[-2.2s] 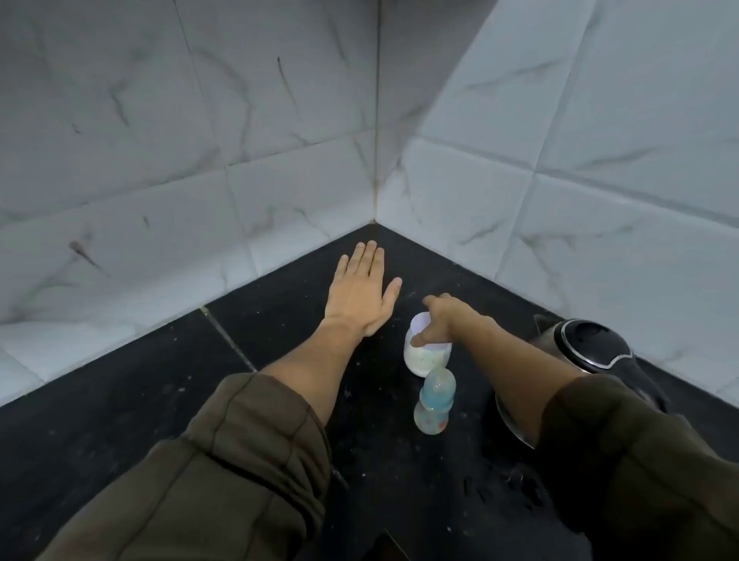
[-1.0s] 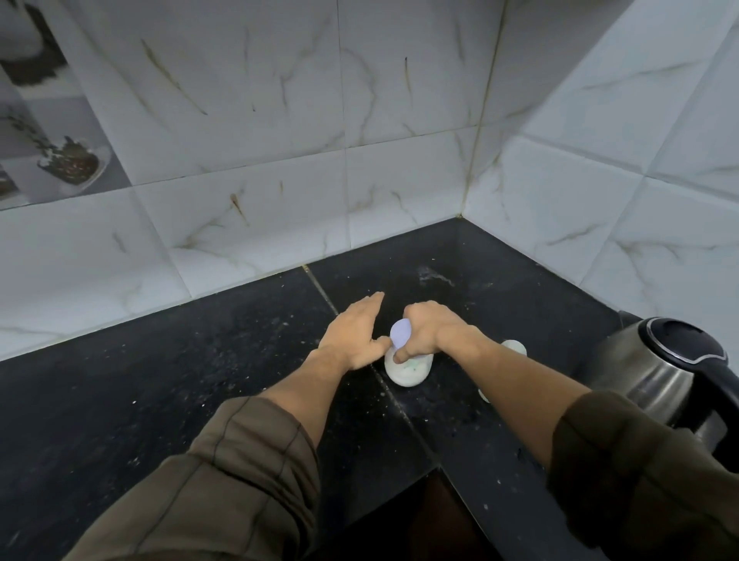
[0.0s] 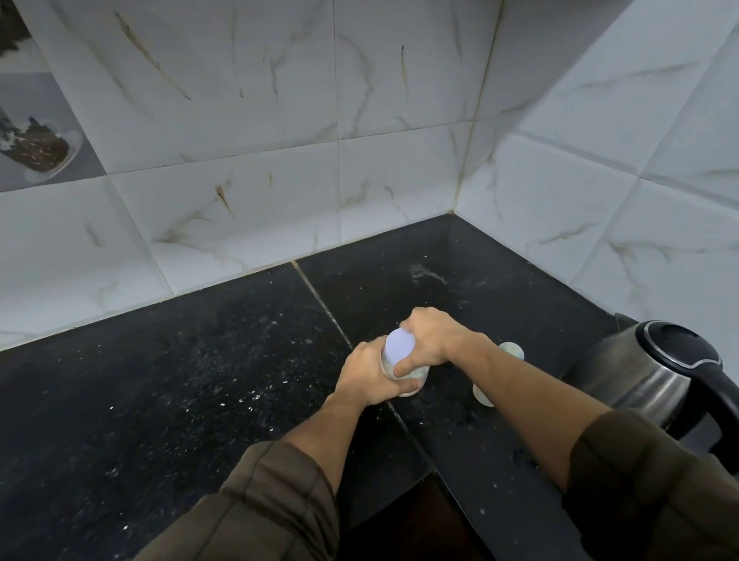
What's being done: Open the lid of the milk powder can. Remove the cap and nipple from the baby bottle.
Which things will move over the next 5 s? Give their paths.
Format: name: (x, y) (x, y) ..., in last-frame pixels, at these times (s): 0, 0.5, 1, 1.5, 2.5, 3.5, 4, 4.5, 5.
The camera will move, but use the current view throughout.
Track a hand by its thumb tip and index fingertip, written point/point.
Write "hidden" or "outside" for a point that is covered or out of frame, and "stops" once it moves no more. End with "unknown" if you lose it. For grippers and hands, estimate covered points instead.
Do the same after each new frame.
lavender jar lid: (402, 345) (404, 343) (406, 343) (406, 343) (406, 347) (403, 345) (389, 294) (368, 322) (372, 330)
left hand: (420, 386)/(396, 347) (419, 385)/(397, 349) (418, 385)/(398, 351) (418, 386)/(400, 350) (420, 386)/(400, 349) (417, 386)/(397, 350) (374, 329)/(354, 312) (335, 309)/(328, 303) (346, 300)/(339, 292)
right hand: (395, 373)/(410, 347) (401, 369)/(401, 322) (402, 364)/(400, 312) (402, 365)/(405, 329) (415, 365)/(393, 337) (416, 362)/(383, 326) (385, 311)/(397, 287) (375, 343)/(384, 323) (383, 333)/(391, 317)

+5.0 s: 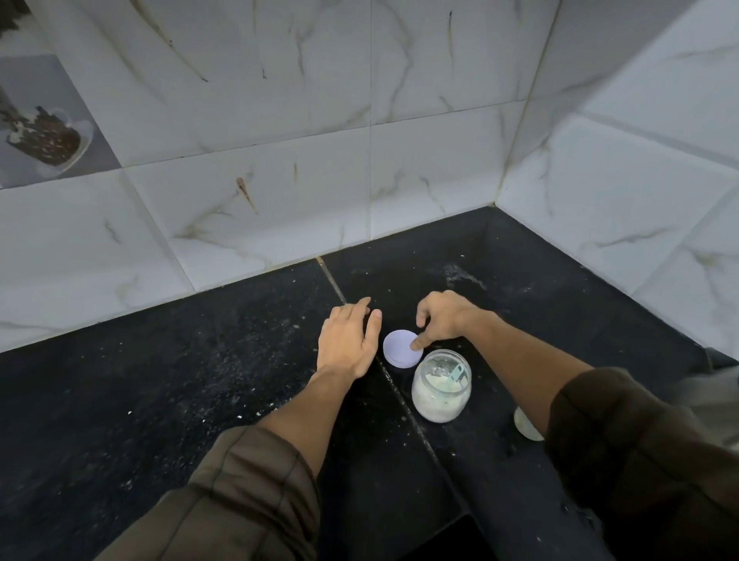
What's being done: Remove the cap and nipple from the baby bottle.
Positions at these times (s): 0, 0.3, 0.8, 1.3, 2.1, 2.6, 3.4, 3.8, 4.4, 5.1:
clear bottle cap: hidden (562, 392) (561, 389) (559, 390) (626, 427) (598, 530) (610, 538) stops
left hand: (373, 311)/(366, 300) (444, 291)/(436, 271) (576, 422)/(563, 364) (571, 431)/(546, 402) (571, 431)/(550, 392) (574, 434)/(552, 393) (567, 441)/(553, 410) (560, 441)/(543, 409) stops
right hand: (414, 349)/(423, 329) (482, 314)/(495, 305) (574, 409)/(569, 376) (541, 406)/(569, 396) (627, 448)/(633, 420) (597, 559)/(602, 510) (535, 401)/(568, 399) (561, 425)/(537, 388) (553, 418)/(546, 377) (550, 406)/(560, 391)

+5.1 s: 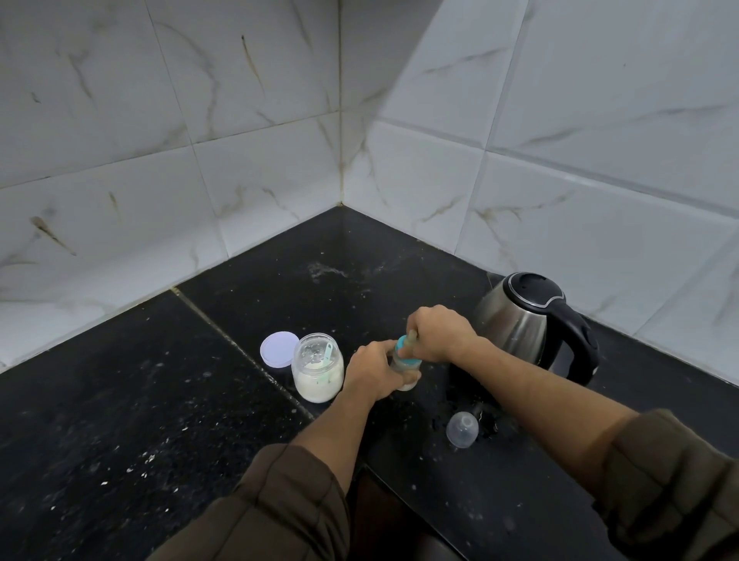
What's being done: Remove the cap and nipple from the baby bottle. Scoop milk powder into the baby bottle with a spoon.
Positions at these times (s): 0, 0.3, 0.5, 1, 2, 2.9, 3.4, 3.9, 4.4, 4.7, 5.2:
glass jar of milk powder: (318, 369) (318, 369) (318, 369) (318, 369) (318, 369) (314, 373) (315, 358) (320, 333) (312, 327) (316, 325) (321, 326)
bottle nipple with teal ring: (405, 347) (409, 346) (404, 347) (432, 394) (436, 451) stops
small mint-green scoop: (327, 353) (327, 353) (327, 353) (327, 353) (327, 353) hidden hidden hidden (326, 322) stops
left hand: (416, 375)/(404, 353) (416, 375)/(404, 352) (417, 376)/(404, 353) (417, 376)/(404, 349) (398, 286)/(386, 277) (332, 397)/(313, 355) (333, 371)/(310, 335) (340, 350)/(315, 306) (332, 343)/(299, 307) (336, 342)/(301, 305) (340, 343)/(305, 305)
right hand: (403, 350)/(409, 336) (392, 346)/(412, 331) (406, 356)/(405, 339) (434, 410)/(432, 379) (417, 360)/(414, 357) (328, 350)/(330, 353) (332, 343)/(328, 331) (336, 332)/(342, 329) (347, 315)/(349, 321) (346, 318)/(351, 323) (354, 320)/(356, 323)

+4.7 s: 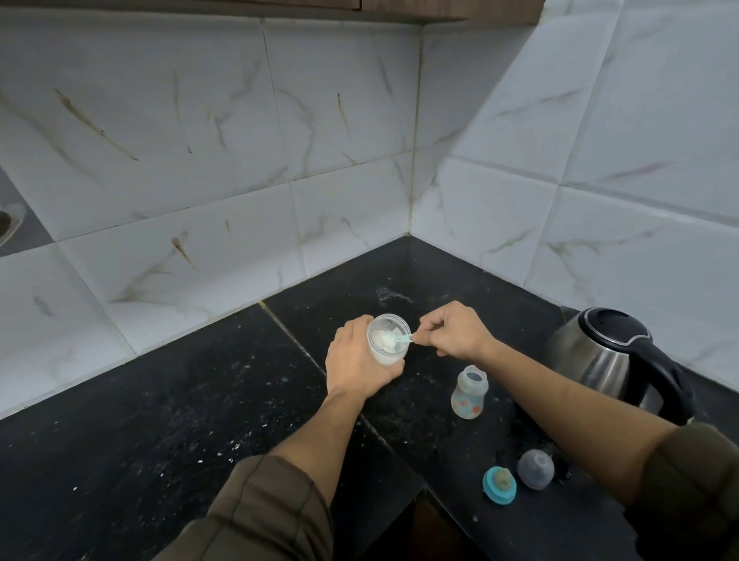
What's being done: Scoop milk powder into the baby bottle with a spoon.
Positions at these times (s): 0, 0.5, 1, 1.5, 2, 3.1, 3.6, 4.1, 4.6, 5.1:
glass jar of milk powder: (387, 342) (391, 343) (392, 346) (395, 380) stops
small mint-green scoop: (397, 340) (399, 342) (403, 343) (409, 346) (457, 332) (486, 372) (486, 374) (493, 354) (456, 315) (393, 363)
left hand: (404, 360)/(374, 323) (407, 362)/(377, 323) (410, 365)/(379, 331) (412, 392)/(383, 362) (436, 373)/(379, 309) (485, 402)/(466, 380) (486, 403)/(467, 380) (497, 400)/(454, 351) (438, 301)/(419, 279) (358, 304)/(347, 295)
right hand: (415, 338)/(419, 343) (422, 341)/(424, 344) (422, 342)/(425, 346) (428, 347)/(430, 348) (478, 336)/(479, 338) (506, 380)/(514, 387) (509, 384)/(517, 390) (517, 362)/(520, 366) (477, 320)/(475, 324) (407, 358)/(410, 364)

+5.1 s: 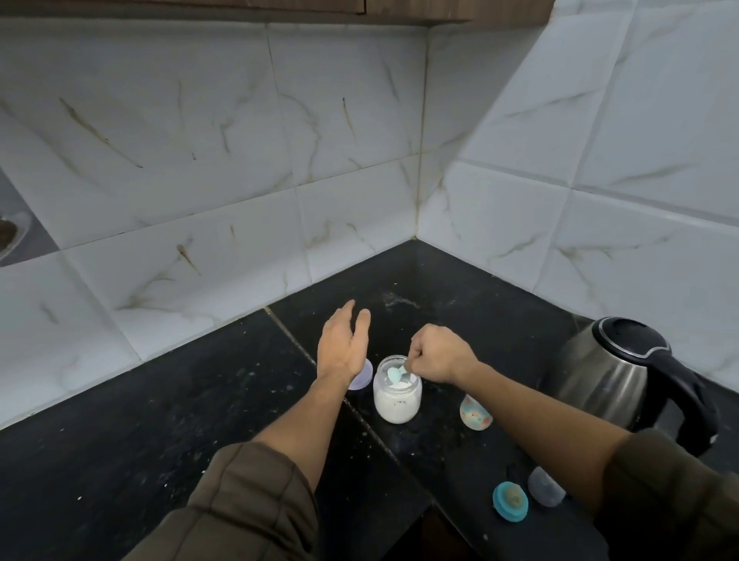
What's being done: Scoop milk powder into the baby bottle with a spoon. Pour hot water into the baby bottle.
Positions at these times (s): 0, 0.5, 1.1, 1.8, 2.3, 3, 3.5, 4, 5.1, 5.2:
patterned baby bottle: (476, 412) (476, 412) (476, 412) (476, 412) (481, 403) (486, 376) (493, 366) (499, 370) stops
steel electric kettle: (612, 379) (612, 379) (612, 379) (611, 389) (608, 389) (608, 379) (604, 367) (606, 361) (602, 341) (602, 340)
left hand: (363, 312)/(352, 302) (365, 319)/(350, 310) (452, 298)/(440, 279) (529, 347)/(506, 323) (519, 407)/(475, 358) (505, 391)/(484, 360) (510, 385)/(496, 355) (514, 388)/(502, 360) (521, 388)/(504, 361) (521, 387)/(505, 361)
right hand: (413, 368)/(416, 375) (401, 381)/(408, 375) (487, 303)/(482, 309) (650, 352)/(680, 380) (649, 366)/(653, 399) (585, 315)/(630, 331) (545, 313)/(599, 311) (536, 316)/(581, 302) (522, 318)/(564, 292) (522, 318)/(564, 291)

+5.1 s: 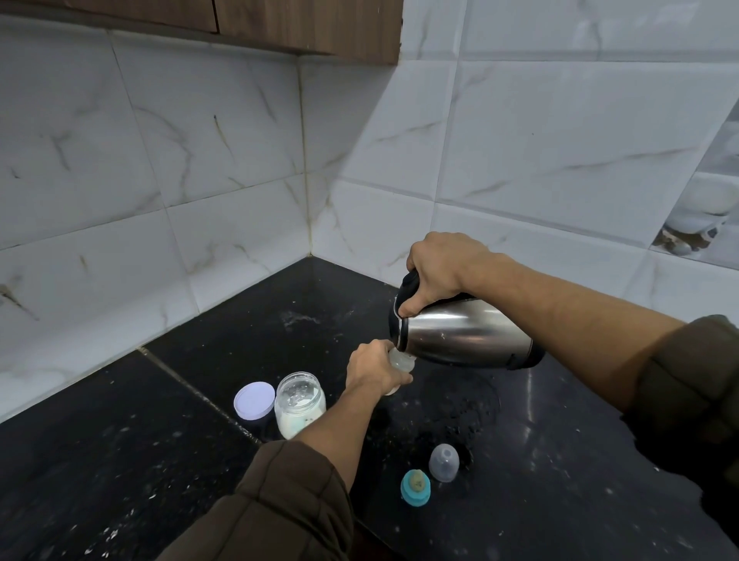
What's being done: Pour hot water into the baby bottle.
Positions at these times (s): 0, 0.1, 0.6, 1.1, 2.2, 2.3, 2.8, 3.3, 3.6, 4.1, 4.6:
steel electric kettle: (465, 325) (465, 324) (462, 317) (457, 313) (448, 308) (448, 308) (447, 306) (444, 305) (443, 305) (451, 309) (485, 320)
left hand: (413, 380)/(397, 358) (413, 379)/(398, 358) (416, 377)/(399, 358) (415, 375)/(397, 355) (413, 370)/(394, 354) (414, 370)/(394, 354) (413, 368)/(394, 354) (413, 367)/(391, 352) (414, 367)/(390, 351) (412, 365)/(393, 347) (413, 362)/(393, 339)
right hand: (401, 315)/(432, 288) (401, 315)/(432, 287) (399, 316)/(427, 284) (396, 314)/(423, 281) (389, 314)/(413, 281) (389, 314)/(413, 281) (388, 314)/(412, 280) (386, 314)/(408, 280) (385, 312)/(409, 278) (392, 302)/(421, 274) (448, 282)/(488, 277)

